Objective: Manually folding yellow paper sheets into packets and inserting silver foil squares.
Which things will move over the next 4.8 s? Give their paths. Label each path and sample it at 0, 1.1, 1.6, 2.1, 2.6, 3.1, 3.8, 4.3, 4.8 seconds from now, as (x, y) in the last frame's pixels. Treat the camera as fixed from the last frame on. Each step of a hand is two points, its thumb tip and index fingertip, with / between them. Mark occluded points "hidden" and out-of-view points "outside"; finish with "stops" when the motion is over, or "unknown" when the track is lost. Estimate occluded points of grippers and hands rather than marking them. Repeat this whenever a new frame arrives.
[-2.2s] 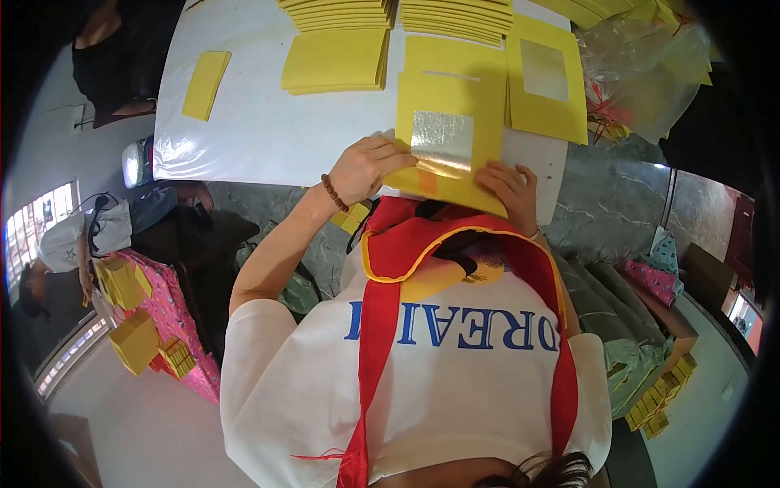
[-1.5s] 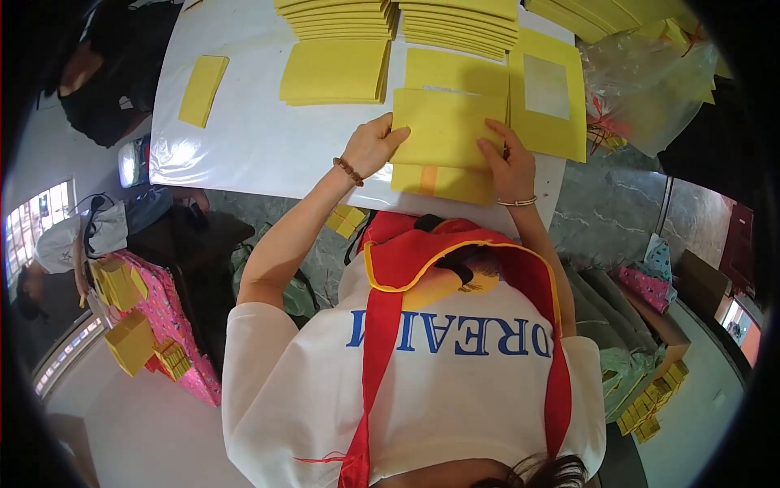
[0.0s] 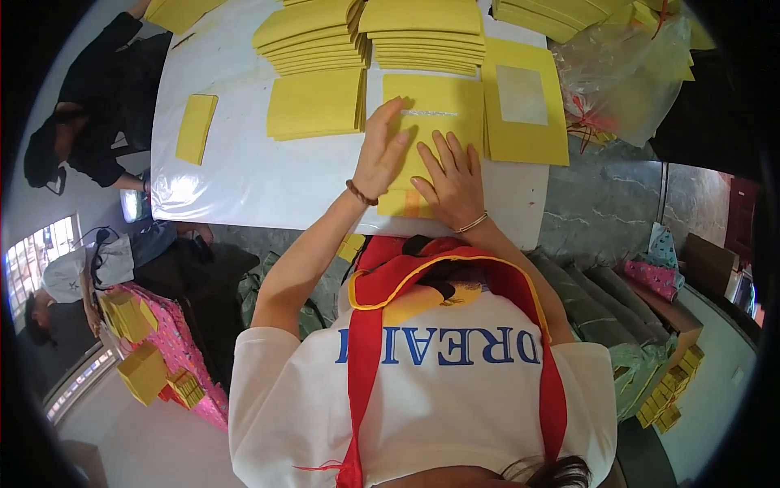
yellow paper packet with silver foil: (424, 146) (421, 149) (319, 98) (321, 100) (313, 104) stops
left hand: (409, 142)/(400, 103) (385, 156)/(402, 131) (303, 124)/(313, 100) (319, 131)/(313, 98) (395, 206)/(404, 172) (394, 183)/(394, 179) (392, 177)/(393, 178) (407, 193)/(413, 175) (402, 204)/(437, 191)
right hand: (419, 179)/(425, 146) (492, 181)/(489, 168) (489, 181)/(487, 168) (492, 180)/(490, 167) (466, 181)/(466, 165) (480, 171)/(473, 162) (465, 185)/(472, 159) (470, 182)/(469, 161) (469, 179)/(470, 163)

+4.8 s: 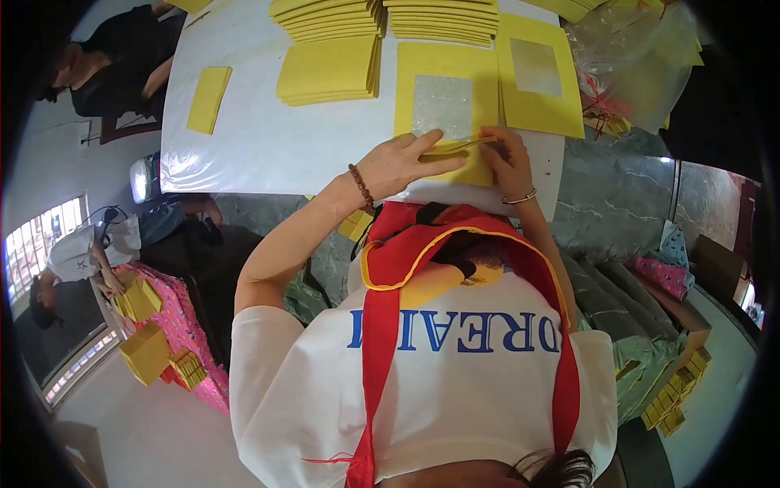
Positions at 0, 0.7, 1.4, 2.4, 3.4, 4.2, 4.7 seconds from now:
left hand: (415, 169)/(452, 155) (414, 166)/(436, 149) (415, 181)/(444, 152) (417, 161)/(418, 155) (409, 162)/(412, 159) stops

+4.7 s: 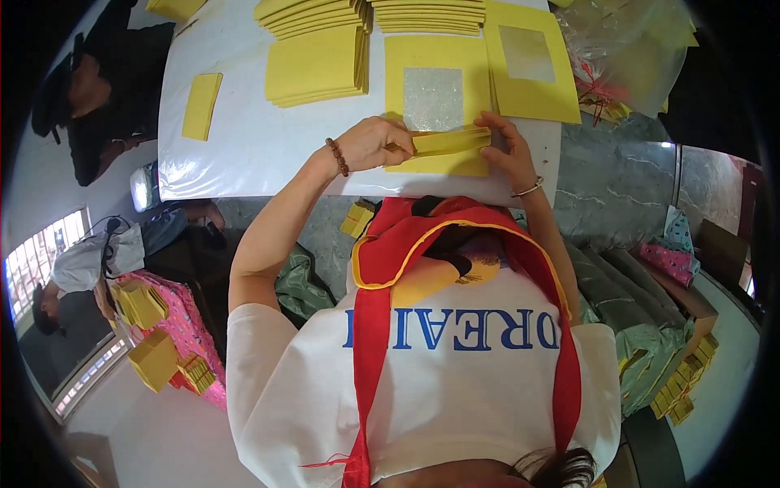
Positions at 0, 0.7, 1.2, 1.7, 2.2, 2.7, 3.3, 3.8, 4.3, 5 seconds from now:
yellow paper packet with silver foil: (436, 100) (437, 99) (439, 99) (438, 96) (438, 134) (444, 108) stops
left hand: (402, 159)/(406, 154) (402, 156)/(406, 151) (410, 154)/(416, 134) (391, 144)/(410, 117) (389, 173)/(408, 158) (402, 115)/(390, 124) (402, 106)/(387, 116) (449, 122)/(445, 91) (451, 134)/(453, 100) (433, 141)/(429, 98)
right hand: (481, 151)/(482, 114) (482, 146)/(483, 113) (477, 145)/(479, 128) (477, 144)/(476, 131) (474, 173)/(471, 157) (473, 127)/(479, 107) (470, 121)/(478, 99) (469, 119)/(477, 98) (453, 126)/(461, 92) (429, 137)/(433, 99)

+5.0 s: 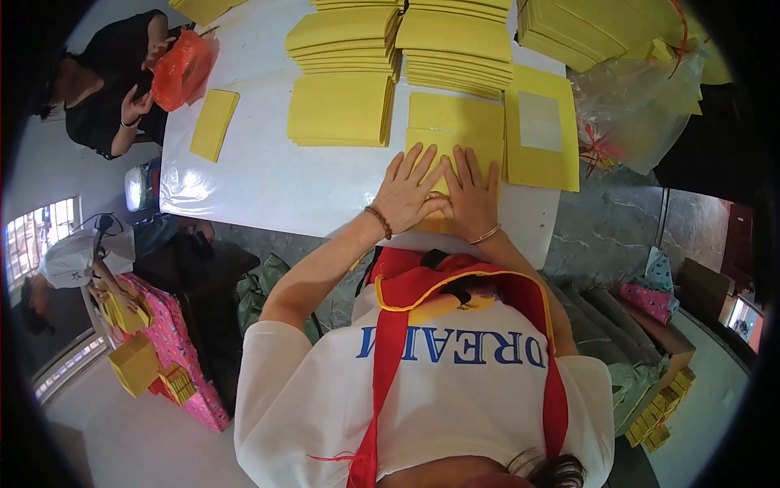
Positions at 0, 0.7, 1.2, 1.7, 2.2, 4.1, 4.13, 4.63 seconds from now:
yellow paper packet with silver foil: (453, 163) (460, 160) (348, 106) (350, 105) (339, 106) stops
left hand: (444, 200)/(445, 159) (435, 179)/(456, 152) (325, 128)/(347, 105) (333, 141)/(347, 104) (378, 292)/(389, 268) (366, 201)/(351, 175) (367, 201)/(351, 175) (368, 206)/(358, 179)
right hand: (438, 194)/(448, 158) (540, 183)/(540, 161) (503, 204)/(503, 187) (491, 220)/(490, 202) (499, 255)/(482, 238) (525, 227)/(547, 208) stops

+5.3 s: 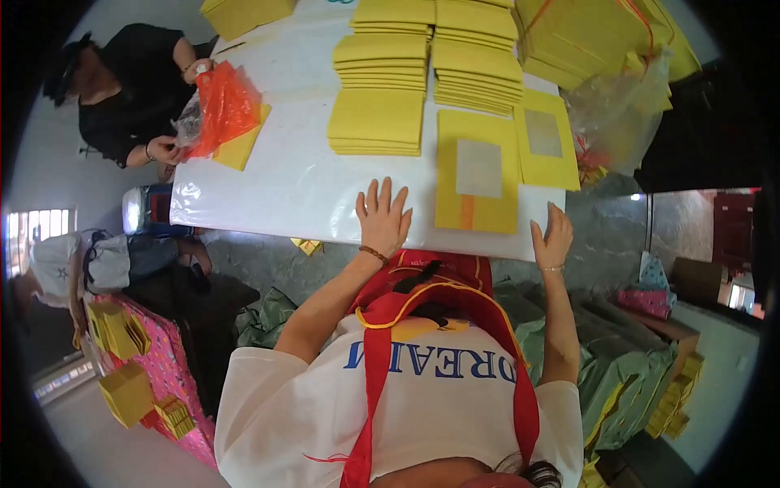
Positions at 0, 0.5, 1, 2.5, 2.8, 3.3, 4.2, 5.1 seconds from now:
left hand: (408, 213)/(404, 190) (414, 212)/(409, 189) (416, 215)/(412, 190) (429, 196)/(426, 174) (431, 202)/(436, 179) (440, 227)/(451, 213) (444, 199)/(442, 197) (444, 200)/(439, 200)
right hand: (535, 223)/(554, 204) (540, 222)/(554, 205) (538, 220)/(550, 203) (497, 200)/(503, 185) (499, 198)/(503, 185) (493, 198)/(487, 194) (498, 205)/(496, 184) (495, 215)/(493, 184)

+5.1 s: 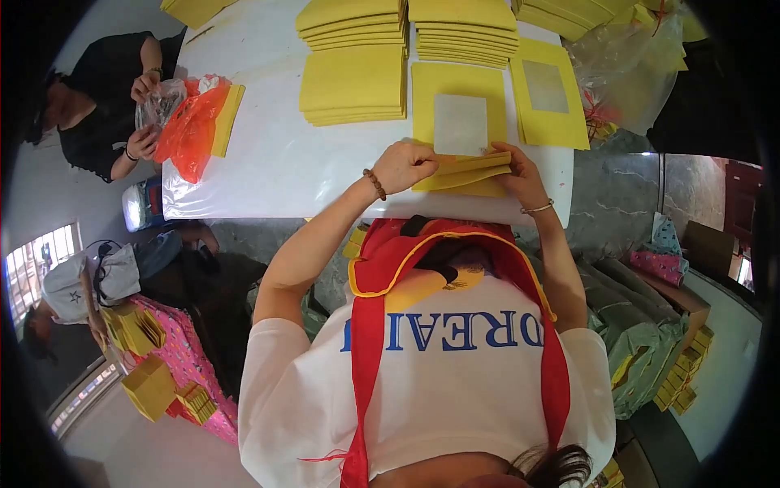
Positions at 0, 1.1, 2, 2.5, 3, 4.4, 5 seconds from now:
left hand: (435, 165)/(431, 165) (438, 197)/(454, 179) (437, 205)/(450, 192) (384, 263)/(393, 239) (385, 244)/(390, 235) (203, 127)/(204, 123) (201, 127)/(200, 126)
right hand: (495, 178)/(490, 143) (495, 169)/(493, 144) (501, 171)/(499, 146) (499, 201)/(495, 161) (448, 235)/(430, 204) (439, 218)/(426, 190) (433, 220)/(420, 190)

